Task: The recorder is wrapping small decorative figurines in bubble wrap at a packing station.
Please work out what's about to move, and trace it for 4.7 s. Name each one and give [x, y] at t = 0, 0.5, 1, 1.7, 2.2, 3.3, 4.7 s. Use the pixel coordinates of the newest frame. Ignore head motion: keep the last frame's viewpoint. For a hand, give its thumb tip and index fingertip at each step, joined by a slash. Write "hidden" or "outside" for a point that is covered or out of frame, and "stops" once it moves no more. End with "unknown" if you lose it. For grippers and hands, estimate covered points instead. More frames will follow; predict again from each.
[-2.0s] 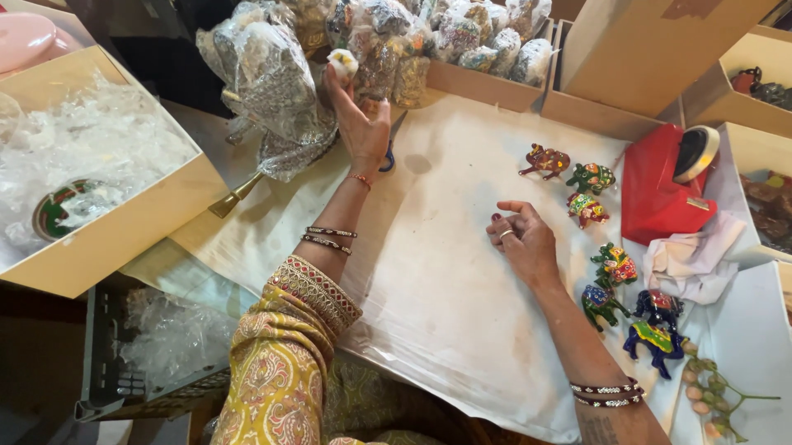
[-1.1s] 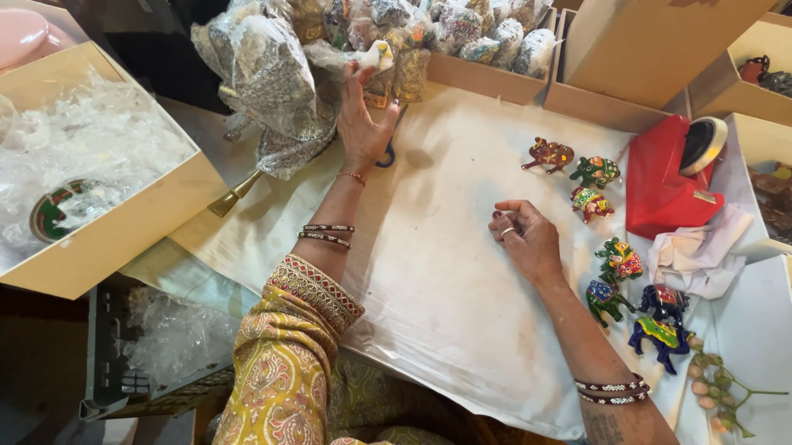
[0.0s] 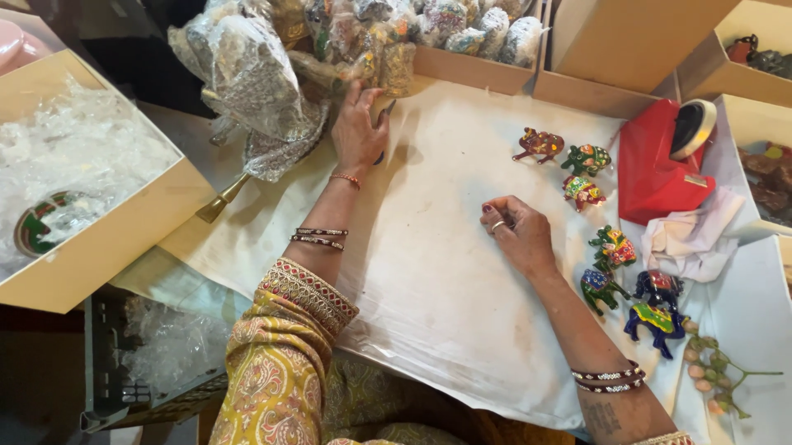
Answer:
left hand: [387, 116]/[381, 93] [401, 138]/[400, 130] [425, 170]/[422, 144] [449, 381]/[464, 325] [356, 352]/[351, 313] [286, 298]/[274, 296] [319, 164]/[319, 160]
right hand: [488, 209]/[486, 211] [487, 209]/[486, 212] [487, 208]/[486, 210] [495, 207]/[491, 209] [497, 206]/[494, 207] [501, 200]/[499, 201] [499, 208]/[496, 208]

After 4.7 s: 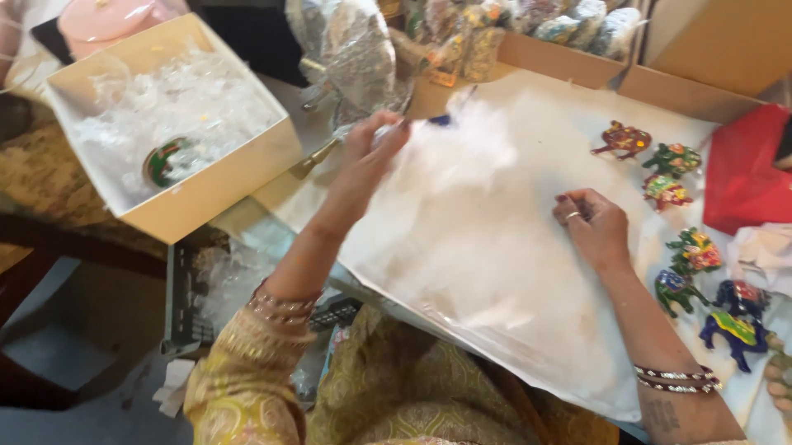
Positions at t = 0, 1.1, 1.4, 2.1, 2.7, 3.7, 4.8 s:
larger clear bubble wrap sheet: [460, 151] [562, 179] [549, 198] [552, 197] [563, 183] [580, 187] [569, 196]
small clear bubble wrap scrap: hidden hidden hidden [520, 164] [472, 121] [443, 145] hidden
left hand: [402, 133]/[401, 131] [525, 180]/[515, 146] [522, 188]/[512, 138] [523, 182]/[524, 173] [462, 118]/[467, 126] [427, 152]/[430, 140] [291, 298]/[273, 281]
right hand: [565, 200]/[561, 201] [600, 197]/[598, 190] [578, 212]/[569, 199] [560, 207]/[554, 202] [598, 185]/[586, 189] [590, 185]/[579, 190] [582, 195]/[574, 202]

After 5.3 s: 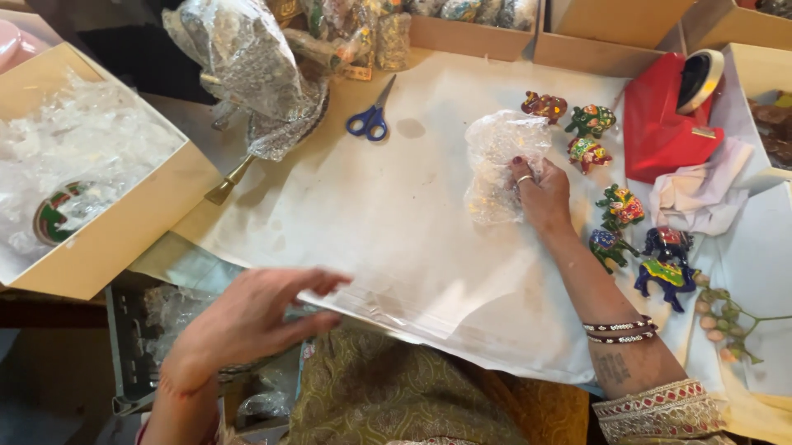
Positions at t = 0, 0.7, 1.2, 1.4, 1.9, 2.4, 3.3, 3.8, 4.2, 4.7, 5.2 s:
larger clear bubble wrap sheet: [504, 164] [498, 132] [498, 166] [501, 168] [504, 160] [493, 162] [489, 169] [487, 167] [479, 173] [486, 175] [495, 155]
left hand: [337, 323]/[351, 282] [484, 157]/[487, 133] [480, 172]/[492, 168] [476, 162]/[482, 159] [477, 155]/[479, 131] [478, 162]/[476, 155] [465, 159]/[463, 165] [468, 159]/[467, 159] [479, 173]/[481, 169] [487, 191]/[483, 177] [469, 159]/[470, 163]
right hand: [516, 161]/[510, 167] [472, 198]/[482, 166] [518, 164]/[550, 141] [538, 160]/[548, 157] [547, 157]/[547, 162] [523, 162]/[547, 151] [529, 167]/[534, 166] [528, 166]/[532, 165] [509, 167]/[520, 159] [508, 179]/[511, 172] [549, 156]/[548, 161]

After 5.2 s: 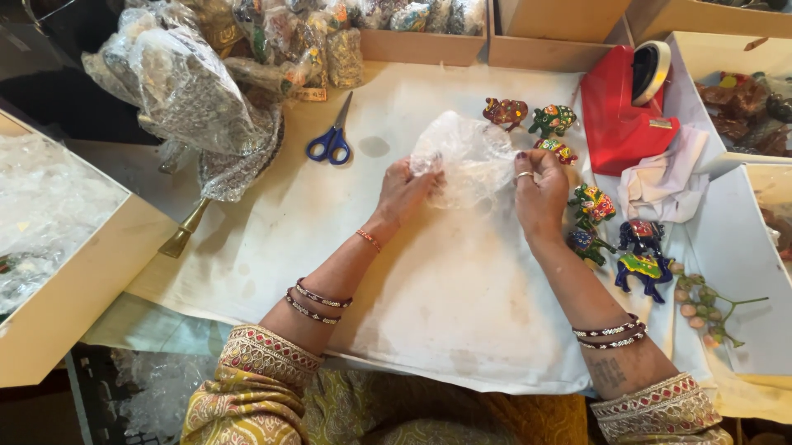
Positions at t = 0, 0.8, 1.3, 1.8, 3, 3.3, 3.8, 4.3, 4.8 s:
larger clear bubble wrap sheet: [465, 161] [452, 157] [438, 170] [447, 163] [464, 181] [470, 184] [472, 172] [463, 197] [464, 200]
left hand: [440, 167]/[442, 170] [420, 151]/[403, 106] [442, 160]/[434, 158] [451, 175]/[456, 159] [435, 155]/[428, 151] [441, 163]/[441, 160] [435, 159]/[430, 150] [452, 184]/[444, 173] [456, 185]/[452, 182]
right hand: [518, 156]/[518, 161] [502, 168]/[498, 163] [469, 188]/[487, 176] [492, 177]/[488, 157] [493, 169]/[489, 162] [509, 162]/[501, 165] [506, 165]/[539, 139] [487, 181]/[497, 174] [482, 179]/[485, 175]

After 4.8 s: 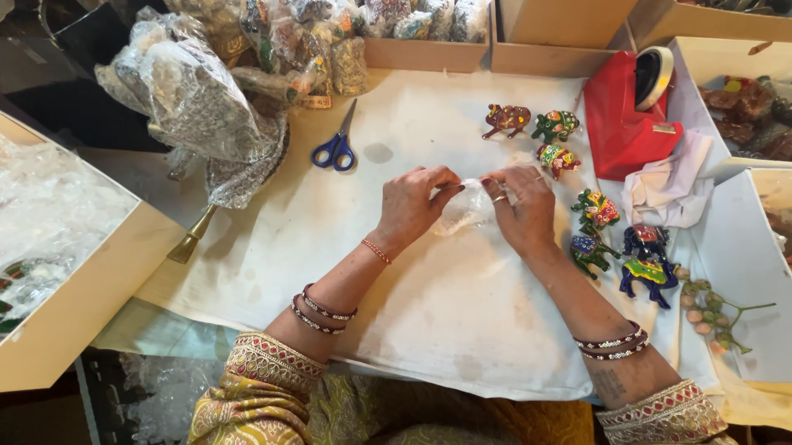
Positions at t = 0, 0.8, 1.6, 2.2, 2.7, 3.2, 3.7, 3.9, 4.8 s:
larger clear bubble wrap sheet: [467, 204] [477, 190] [465, 194] [471, 198] [476, 194] [471, 201] [467, 205] [472, 204] [479, 197]
right hand: [484, 183]/[487, 179] [501, 171]/[507, 172] [479, 188]/[482, 185] [490, 180]/[492, 180] [502, 172]/[503, 176] [490, 179]/[494, 179] [475, 189]/[480, 183] [481, 185]/[485, 185] [509, 165]/[507, 172]

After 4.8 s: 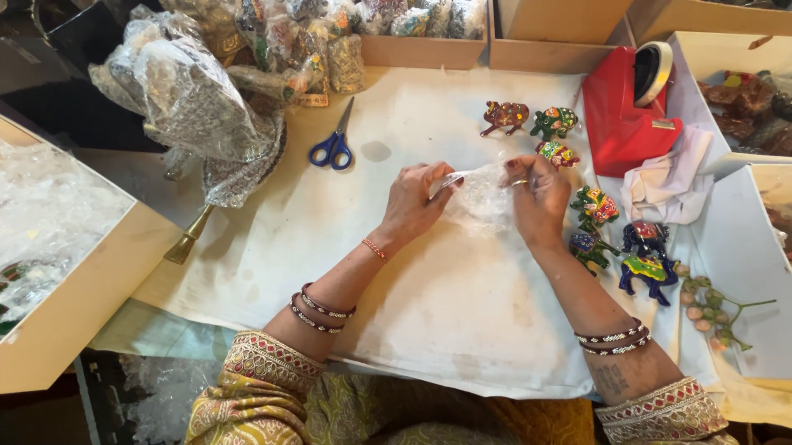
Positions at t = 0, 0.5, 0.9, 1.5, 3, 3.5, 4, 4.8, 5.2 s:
larger clear bubble wrap sheet: [478, 194] [479, 181] [442, 190] [447, 172] [458, 154] [465, 156] [471, 136] [439, 175] [459, 206]
left hand: [457, 186]/[454, 179] [432, 154]/[437, 158] [407, 139]/[403, 139] [403, 148]/[404, 132] [440, 175]/[428, 143] [468, 210]/[461, 194] [405, 144]/[403, 142] [453, 221]/[453, 215] [457, 188]/[445, 189]
right hand: [507, 162]/[506, 169] [524, 156]/[520, 160] [489, 178]/[488, 180] [501, 171]/[502, 173] [503, 166]/[504, 168] [505, 161]/[504, 169] [528, 149]/[519, 161] [482, 179]/[490, 171] [488, 173]/[486, 181]

